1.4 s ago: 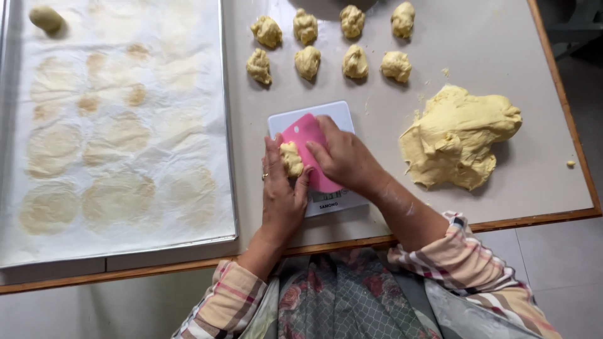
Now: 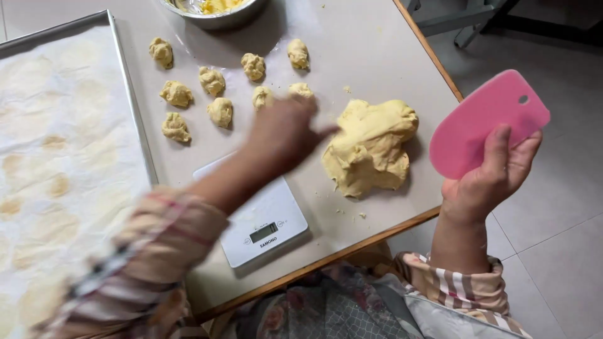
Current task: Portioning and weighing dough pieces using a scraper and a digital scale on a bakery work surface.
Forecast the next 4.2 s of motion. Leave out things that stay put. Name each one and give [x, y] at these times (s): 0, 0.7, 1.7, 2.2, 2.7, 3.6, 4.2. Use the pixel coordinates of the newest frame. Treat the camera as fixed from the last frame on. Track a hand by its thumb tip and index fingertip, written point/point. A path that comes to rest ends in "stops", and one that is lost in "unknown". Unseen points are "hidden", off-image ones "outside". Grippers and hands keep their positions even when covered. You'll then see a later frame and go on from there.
pink plastic dough scraper: [485, 122] [333, 152] [377, 164] [310, 156] [295, 177] [255, 158] [270, 145]
small yellow dough piece: hidden [320, 156] [240, 189] [210, 195] [201, 201] [240, 191] [240, 191]
left hand: [340, 130]/[311, 122] [315, 168]/[312, 162] [257, 238]/[231, 184] [198, 205]/[192, 194] [199, 206]/[119, 188] [193, 216]/[158, 192] [203, 215]/[192, 196]
right hand: [506, 127]/[521, 111] [336, 143]/[342, 132] [382, 163]/[399, 146] [315, 152]/[326, 136] [300, 177]/[309, 159] [259, 151]/[259, 135] [275, 135]/[281, 129]

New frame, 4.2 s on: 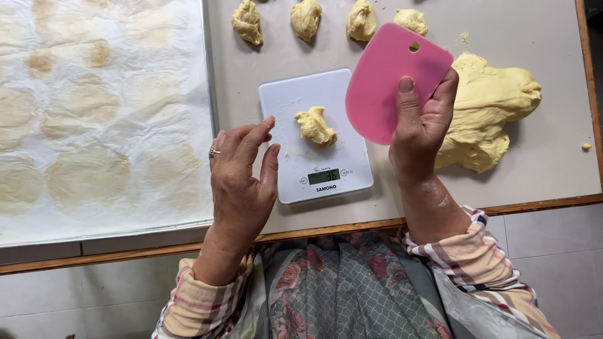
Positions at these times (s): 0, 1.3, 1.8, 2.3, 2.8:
pink plastic dough scraper: [396, 85] [295, 112] [540, 123] [550, 123] [445, 121]
left hand: [277, 146]/[273, 119] [302, 150]/[296, 150] [437, 181]/[456, 136] [383, 179]/[403, 142] [293, 161]/[298, 136]
right hand: [409, 73]/[421, 67] [307, 113]/[307, 101] [562, 112]/[578, 100] [569, 114]/[595, 107] [458, 107]/[468, 90]

